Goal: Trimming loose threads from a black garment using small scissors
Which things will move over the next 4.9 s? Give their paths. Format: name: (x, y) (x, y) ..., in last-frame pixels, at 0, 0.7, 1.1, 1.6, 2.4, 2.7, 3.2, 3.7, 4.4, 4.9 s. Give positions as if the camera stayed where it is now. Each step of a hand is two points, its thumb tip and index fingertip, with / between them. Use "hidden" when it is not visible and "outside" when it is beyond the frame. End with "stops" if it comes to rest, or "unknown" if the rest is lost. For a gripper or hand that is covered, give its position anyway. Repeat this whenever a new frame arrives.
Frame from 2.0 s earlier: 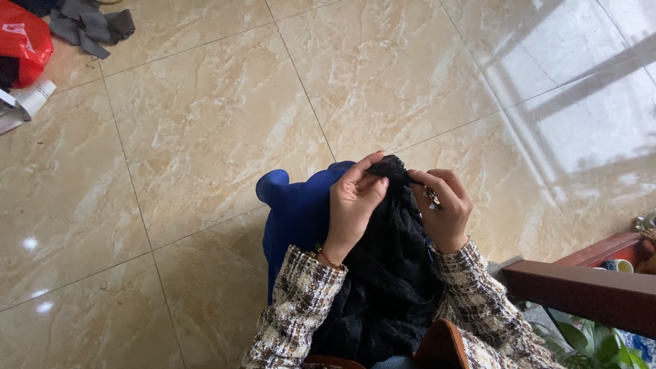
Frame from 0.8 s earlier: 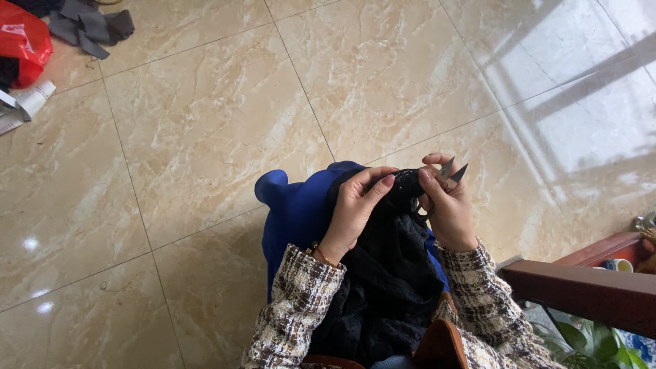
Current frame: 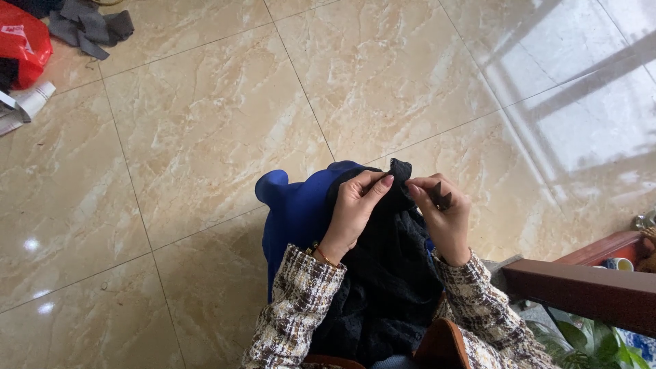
left hand: (393, 176)/(398, 180) (395, 179)/(398, 180) (397, 181)/(397, 180) (395, 180)/(395, 178) (395, 181)/(396, 179) (395, 180)/(396, 179) (397, 180)/(397, 181) (396, 180)/(397, 180) (400, 183)/(397, 184) (407, 186)/(405, 184)
right hand: (407, 187)/(406, 182) (400, 186)/(400, 182) (403, 185)/(404, 182) (400, 185)/(401, 183) (403, 186)/(404, 185) (406, 188)/(406, 185) (420, 181)/(416, 179) (406, 189)/(412, 179) (421, 176)/(418, 180) (417, 180)/(413, 183)

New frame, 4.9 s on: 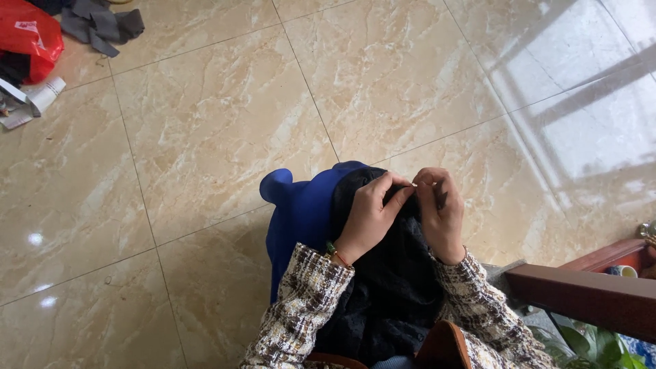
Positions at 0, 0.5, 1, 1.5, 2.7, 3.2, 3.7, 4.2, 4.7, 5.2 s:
small metal thread scissors: (440, 196) (440, 203) (427, 200) (418, 196) (445, 192) (459, 187) (443, 204) (444, 199) (441, 192) (448, 190)
left hand: (412, 187)/(411, 185) (406, 197)/(407, 190) (403, 185)/(403, 179) (406, 189)/(406, 181) (411, 194)/(410, 183) (401, 181)/(399, 181) (392, 175)/(386, 165) (395, 179)/(388, 162) (400, 181)/(394, 161) (391, 178)/(388, 163)
right hand: (423, 181)/(419, 184) (430, 183)/(429, 189) (425, 199)/(419, 192) (408, 202)/(413, 193) (429, 185)/(426, 186) (429, 179)/(433, 172) (414, 188)/(418, 183) (413, 183)/(418, 178) (424, 178)/(419, 185) (439, 170)/(432, 175)

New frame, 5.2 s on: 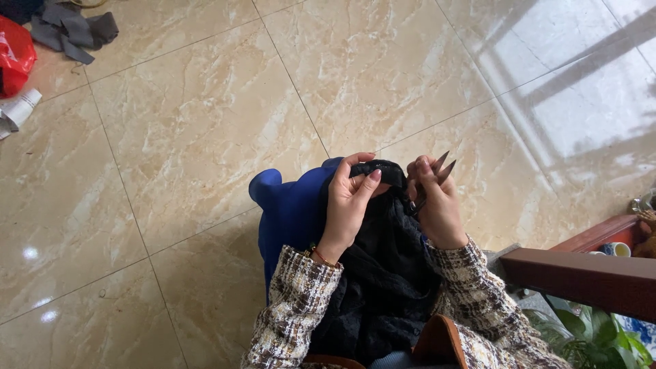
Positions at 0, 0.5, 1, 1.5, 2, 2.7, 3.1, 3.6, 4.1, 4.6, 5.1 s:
small metal thread scissors: (434, 179) (429, 191) (419, 191) (429, 190) (429, 191) (435, 206) (433, 198) (439, 180) (436, 180) (425, 189) (424, 178)
left hand: (375, 172)/(372, 156) (384, 179)/(383, 172) (380, 172)/(384, 170) (385, 176)/(388, 178) (386, 175)/(389, 178) (391, 179)/(397, 182) (384, 176)/(383, 175) (377, 169)/(382, 170) (371, 165)/(380, 172) (375, 168)/(383, 171) (396, 179)/(392, 178)
right hand: (424, 160)/(417, 165) (395, 176)/(399, 171) (397, 180)/(399, 181) (415, 170)/(412, 173) (416, 169)/(413, 172) (433, 176)/(438, 203) (404, 191)/(407, 173) (425, 167)/(420, 177) (408, 171)/(406, 164) (393, 176)/(398, 168) (413, 163)/(406, 171)

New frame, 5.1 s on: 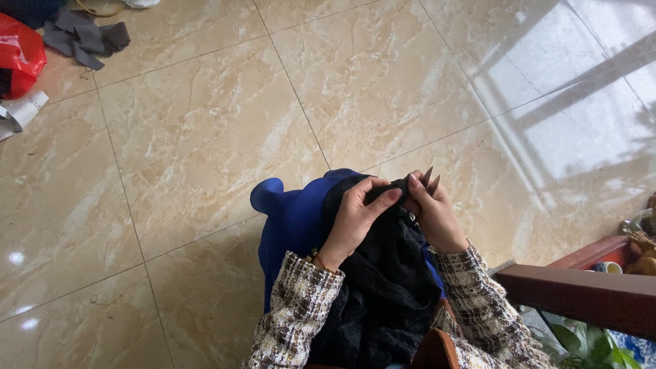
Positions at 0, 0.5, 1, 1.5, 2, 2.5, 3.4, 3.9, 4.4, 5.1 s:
small metal thread scissors: (423, 191) (422, 190) (434, 198) (425, 199) (449, 191) (434, 201) (429, 205) (436, 201) (437, 200) (422, 212)
left hand: (398, 190)/(394, 189) (374, 182)/(382, 195) (385, 183)/(389, 190) (393, 185)/(395, 189) (375, 180)/(386, 186) (384, 183)/(391, 185) (391, 186)/(393, 184) (388, 185)/(391, 182) (392, 185)/(393, 185) (367, 180)/(378, 169)
right hand: (413, 176)/(406, 184) (411, 177)/(405, 178) (408, 189)/(409, 183) (399, 183)/(404, 182) (453, 169)/(438, 173) (413, 185)/(409, 181) (400, 187)/(400, 186) (408, 185)/(405, 180) (404, 198)/(408, 187) (404, 189)/(405, 190)

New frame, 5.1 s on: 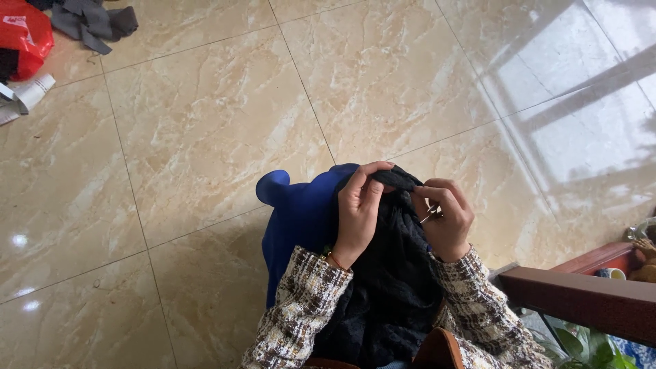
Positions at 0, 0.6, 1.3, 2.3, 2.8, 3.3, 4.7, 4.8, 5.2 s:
small metal thread scissors: (433, 211) (438, 202) (448, 196) (428, 196) (439, 191) (430, 196) (447, 200) (446, 201) (410, 188)
left hand: (379, 177)/(390, 166) (390, 178)/(386, 162) (384, 175)/(383, 157) (392, 182)/(395, 159) (389, 175)/(391, 157) (397, 180)/(396, 181) (381, 178)/(388, 184) (381, 177)/(388, 183) (386, 180)/(395, 184)
right hand: (414, 187)/(415, 189) (410, 182)/(414, 179) (437, 178)/(430, 179) (412, 177)/(410, 174) (419, 179)/(414, 176) (417, 182)/(413, 183) (455, 173)/(447, 181) (450, 199)/(438, 182) (407, 194)/(413, 188)

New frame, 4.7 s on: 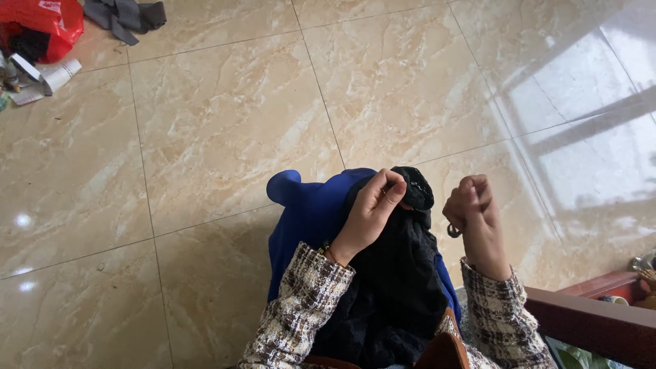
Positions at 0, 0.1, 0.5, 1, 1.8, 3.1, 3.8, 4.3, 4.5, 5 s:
small metal thread scissors: (460, 212) (460, 214) (425, 198) (429, 202) (448, 207) (445, 202) (442, 209) (446, 205) (446, 204) (459, 202)
left hand: (397, 186)/(403, 192) (397, 185)/(403, 191) (403, 187)/(410, 192) (407, 192)/(414, 195) (412, 190)/(414, 193) (405, 186)/(412, 187) (408, 189)/(415, 188) (406, 186)/(412, 186) (418, 196)/(412, 183) (406, 188)/(413, 190)
right hand: (470, 187)/(462, 194) (465, 212)/(453, 194) (421, 203)/(426, 199) (419, 200)/(424, 200) (428, 200)/(428, 199) (419, 191)/(417, 186) (418, 196)/(418, 194) (421, 197)/(418, 196) (424, 200)/(419, 197) (449, 189)/(441, 183)

